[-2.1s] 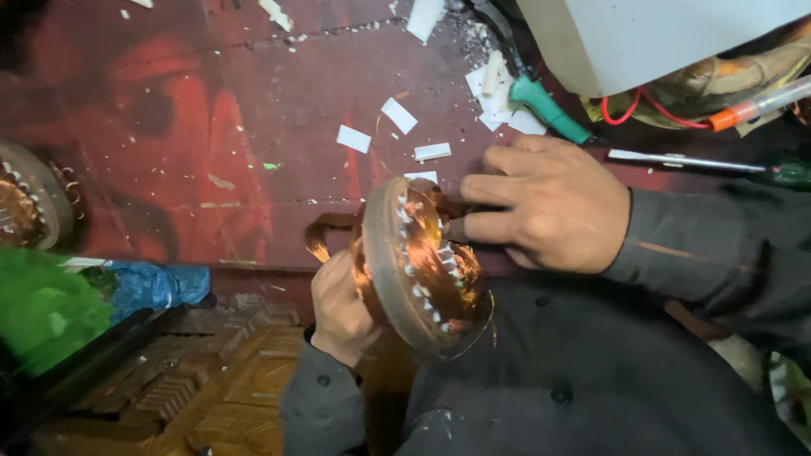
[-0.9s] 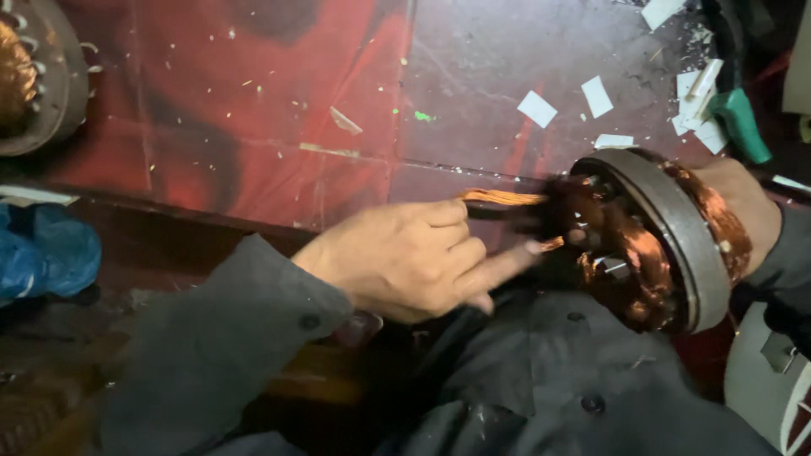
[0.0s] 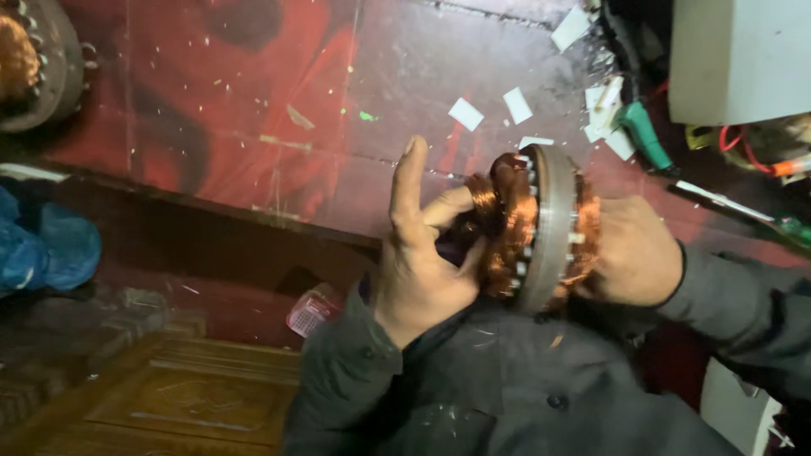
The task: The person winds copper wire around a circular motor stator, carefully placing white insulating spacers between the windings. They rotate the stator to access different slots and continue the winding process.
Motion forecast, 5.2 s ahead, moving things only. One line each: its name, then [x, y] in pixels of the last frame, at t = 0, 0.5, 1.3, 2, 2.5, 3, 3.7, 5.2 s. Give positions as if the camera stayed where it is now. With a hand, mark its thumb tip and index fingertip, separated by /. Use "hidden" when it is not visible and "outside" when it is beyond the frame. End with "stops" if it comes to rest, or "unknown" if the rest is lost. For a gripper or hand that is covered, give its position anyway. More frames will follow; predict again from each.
round motor stator with copper windings: [539, 231] [541, 227] [507, 178] [502, 202] [509, 199] [507, 203] [491, 198] [493, 200]
left hand: [494, 236]/[406, 151] [497, 214]/[463, 126] [501, 166]/[485, 134] [506, 185]/[488, 112] [515, 177]/[489, 119] [506, 180]/[471, 149] [508, 185]/[480, 133] [509, 175]/[488, 110]
right hand: [547, 273]/[533, 235] [548, 205]/[508, 186] [553, 179]/[592, 134] [543, 190]/[559, 166] [545, 183]/[568, 156] [547, 179]/[568, 152] [577, 220]/[576, 180] [602, 221]/[587, 170]

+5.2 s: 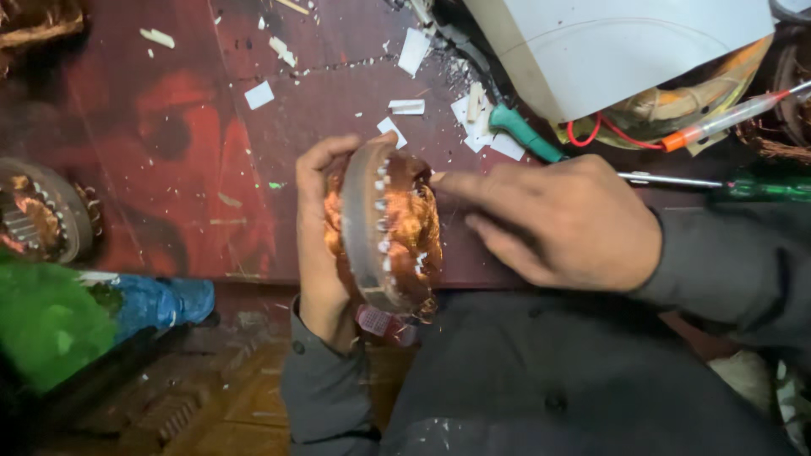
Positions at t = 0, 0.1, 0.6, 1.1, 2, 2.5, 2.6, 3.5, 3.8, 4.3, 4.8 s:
round motor stator with copper windings: [383, 228] [386, 230] [392, 229] [408, 225] [389, 213] [391, 221] [390, 221] [393, 224] [388, 212] [387, 212] [379, 210]
left hand: [390, 202]/[352, 148] [408, 202]/[351, 131] [376, 208]/[355, 191] [393, 222]/[369, 191] [380, 198]/[364, 164] [384, 212]/[373, 183] [387, 217]/[378, 190] [381, 218]/[370, 181] [374, 203]/[364, 180] [383, 200]/[370, 158] [384, 206]/[366, 158]
right hand: [483, 227]/[446, 182] [456, 231]/[445, 177] [436, 223]/[420, 175] [457, 223]/[449, 199] [429, 196]/[440, 179] [445, 206]/[441, 181] [446, 200]/[449, 178] [452, 201]/[444, 179] [441, 194]/[444, 173] [427, 216]/[427, 194] [485, 214]/[435, 191]

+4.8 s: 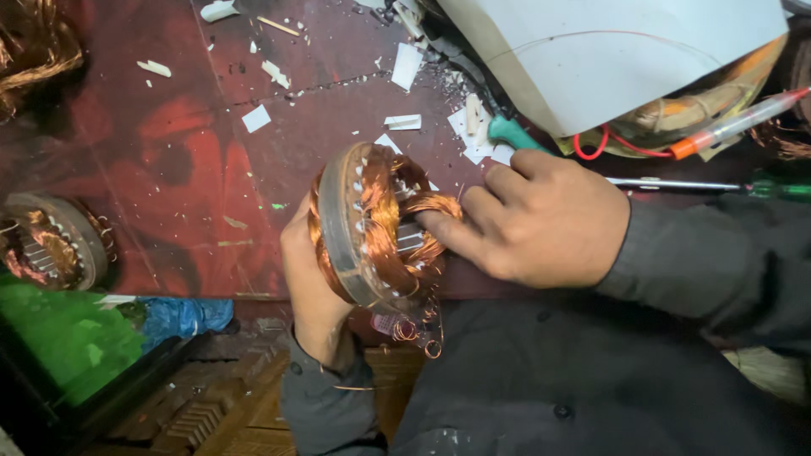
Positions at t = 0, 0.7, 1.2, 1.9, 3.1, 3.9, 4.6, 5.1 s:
round motor stator with copper windings: [378, 228] [383, 230] [386, 215] [383, 215] [383, 217] [388, 218] [390, 213] [389, 208]
left hand: [383, 224]/[362, 177] [390, 233]/[363, 180] [388, 219]/[355, 168] [386, 217]/[353, 154] [391, 229]/[364, 185] [390, 210]/[367, 159] [400, 212]/[383, 167] [399, 222]/[357, 143]
right hand: [484, 227]/[432, 206] [491, 232]/[437, 209] [482, 231]/[434, 190] [483, 234]/[425, 198] [487, 222]/[438, 192] [479, 221]/[417, 198] [484, 218]/[436, 187] [485, 219]/[442, 190]

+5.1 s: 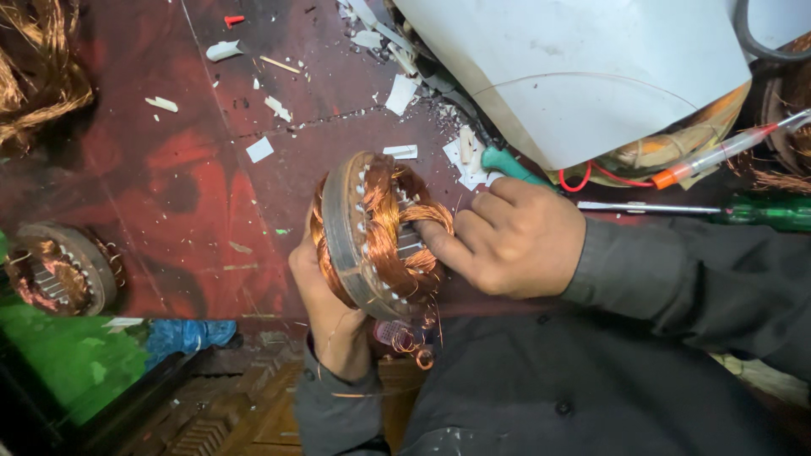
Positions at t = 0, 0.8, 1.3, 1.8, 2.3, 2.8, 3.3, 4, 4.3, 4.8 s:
round motor stator with copper windings: [378, 236] [379, 236] [380, 241] [373, 245] [383, 246] [379, 244] [381, 245] [382, 246] [386, 255] [385, 261]
left hand: [387, 249]/[346, 176] [396, 235]/[362, 187] [389, 235]/[365, 196] [386, 243]/[353, 189] [384, 244]/[365, 210] [386, 243]/[368, 214] [386, 244]/[367, 217] [391, 252]/[370, 228] [395, 256]/[367, 212] [391, 259]/[371, 226]
right hand: [470, 244]/[427, 217] [469, 243]/[422, 215] [478, 264]/[418, 237] [414, 228]/[411, 199] [425, 235]/[430, 209] [415, 252]/[415, 223] [427, 239]/[415, 204] [426, 227]/[424, 208] [442, 245]/[442, 223] [427, 241]/[429, 212]

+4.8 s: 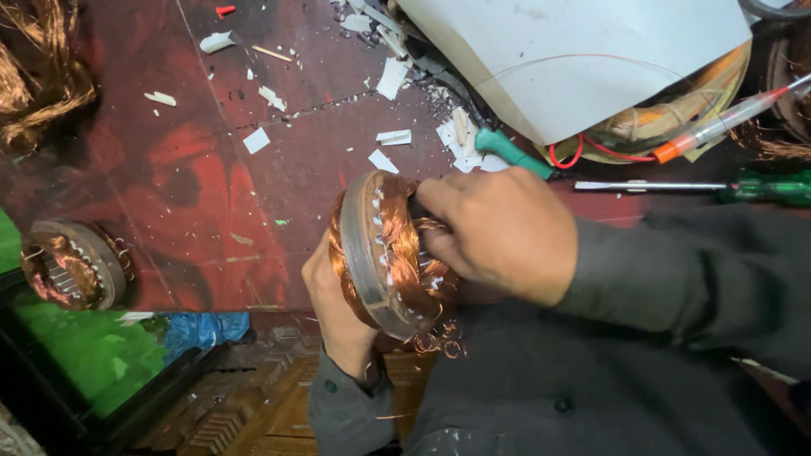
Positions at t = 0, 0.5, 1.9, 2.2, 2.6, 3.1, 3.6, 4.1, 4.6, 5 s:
round motor stator with copper windings: [389, 255] [391, 260] [390, 260] [394, 274] [393, 275] [395, 274] [399, 277] [398, 270] [393, 279] [395, 281]
left hand: [396, 253]/[373, 219] [384, 252]/[365, 221] [377, 230]/[358, 198] [367, 233]/[366, 207] [386, 234]/[369, 204] [396, 237]/[373, 204] [390, 235]/[373, 209] [389, 234]/[372, 208] [363, 230]/[376, 206] [391, 237]/[378, 204]
right hand: [431, 233]/[433, 203] [443, 247]/[439, 217] [431, 273]/[438, 250] [487, 269]/[436, 232] [471, 297]/[438, 267] [487, 297]/[445, 272] [501, 255]/[440, 238] [486, 241]/[444, 217] [494, 260]/[427, 237] [489, 265]/[434, 241]

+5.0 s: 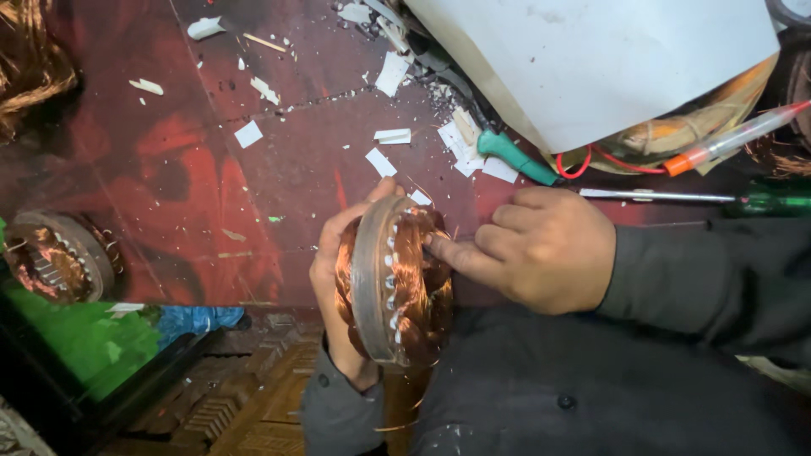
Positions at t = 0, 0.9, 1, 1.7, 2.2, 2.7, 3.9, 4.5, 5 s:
round motor stator with copper windings: [393, 280] [399, 275] [399, 275] [395, 277] [403, 276] [399, 269] [398, 267] [398, 270] [407, 266]
left hand: [389, 235]/[376, 201] [393, 236]/[368, 212] [391, 234]/[372, 214] [392, 233]/[375, 211] [385, 232]/[379, 218] [386, 242]/[364, 220] [388, 241]/[370, 229] [390, 248]/[369, 230] [400, 249]/[382, 228]
right hand: [490, 265]/[433, 240] [444, 237]/[456, 227] [443, 234]/[455, 224] [441, 242]/[454, 235] [442, 239]/[459, 228] [449, 252]/[445, 228] [448, 309]/[420, 272] [453, 294]/[436, 247] [464, 273]/[445, 259]

